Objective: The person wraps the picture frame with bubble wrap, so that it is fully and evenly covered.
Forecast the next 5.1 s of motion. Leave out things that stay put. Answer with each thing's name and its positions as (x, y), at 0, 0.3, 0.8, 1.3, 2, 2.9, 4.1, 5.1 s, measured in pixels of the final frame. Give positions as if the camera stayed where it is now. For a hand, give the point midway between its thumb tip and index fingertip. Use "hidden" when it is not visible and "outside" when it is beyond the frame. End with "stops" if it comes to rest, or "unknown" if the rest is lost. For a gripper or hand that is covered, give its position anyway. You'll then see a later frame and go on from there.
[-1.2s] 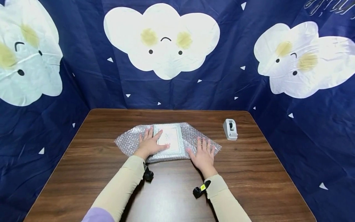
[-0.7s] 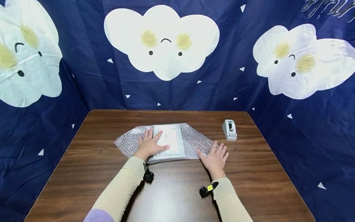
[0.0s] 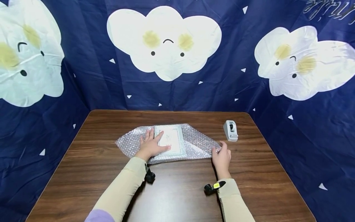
clear bubble wrap sheet: (169, 144) (170, 144) (170, 143) (166, 142) (158, 143) (154, 143) stops
right hand: (213, 145) (217, 143) (219, 135) (204, 121) (174, 122) (164, 132) (162, 139) (155, 149)

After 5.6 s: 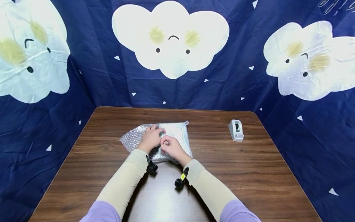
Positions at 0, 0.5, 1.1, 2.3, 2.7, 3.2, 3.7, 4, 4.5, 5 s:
right hand: (157, 147) (170, 130) (169, 135) (165, 138) (165, 136) (165, 133) (173, 125) (181, 125) stops

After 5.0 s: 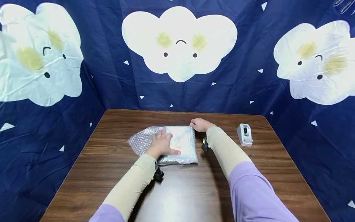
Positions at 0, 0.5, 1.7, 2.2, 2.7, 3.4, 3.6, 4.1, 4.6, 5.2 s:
left hand: (171, 144) (171, 145) (171, 145) (171, 144) (166, 140) (125, 139) (128, 142) (134, 142) (135, 137) (152, 128)
right hand: (186, 126) (189, 127) (191, 121) (179, 138) (177, 143) unknown

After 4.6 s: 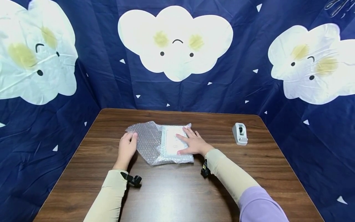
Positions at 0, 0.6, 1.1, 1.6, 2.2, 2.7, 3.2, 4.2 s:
clear bubble wrap sheet: (163, 143) (169, 142) (174, 142) stops
left hand: (131, 136) (148, 128) (164, 128) (169, 133) (170, 140) (172, 145) (173, 143) (172, 139)

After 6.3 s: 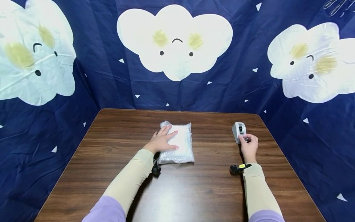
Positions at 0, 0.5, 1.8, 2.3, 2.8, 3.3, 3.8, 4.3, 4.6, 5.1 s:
strip of clear tape: hidden (244, 135) (244, 142) (241, 140) (211, 134) (196, 132) (190, 131) (190, 132) stops
right hand: (238, 137) (241, 137) (242, 149) (235, 143) (209, 137) (195, 134) (188, 132) (187, 134) (188, 136) (188, 137)

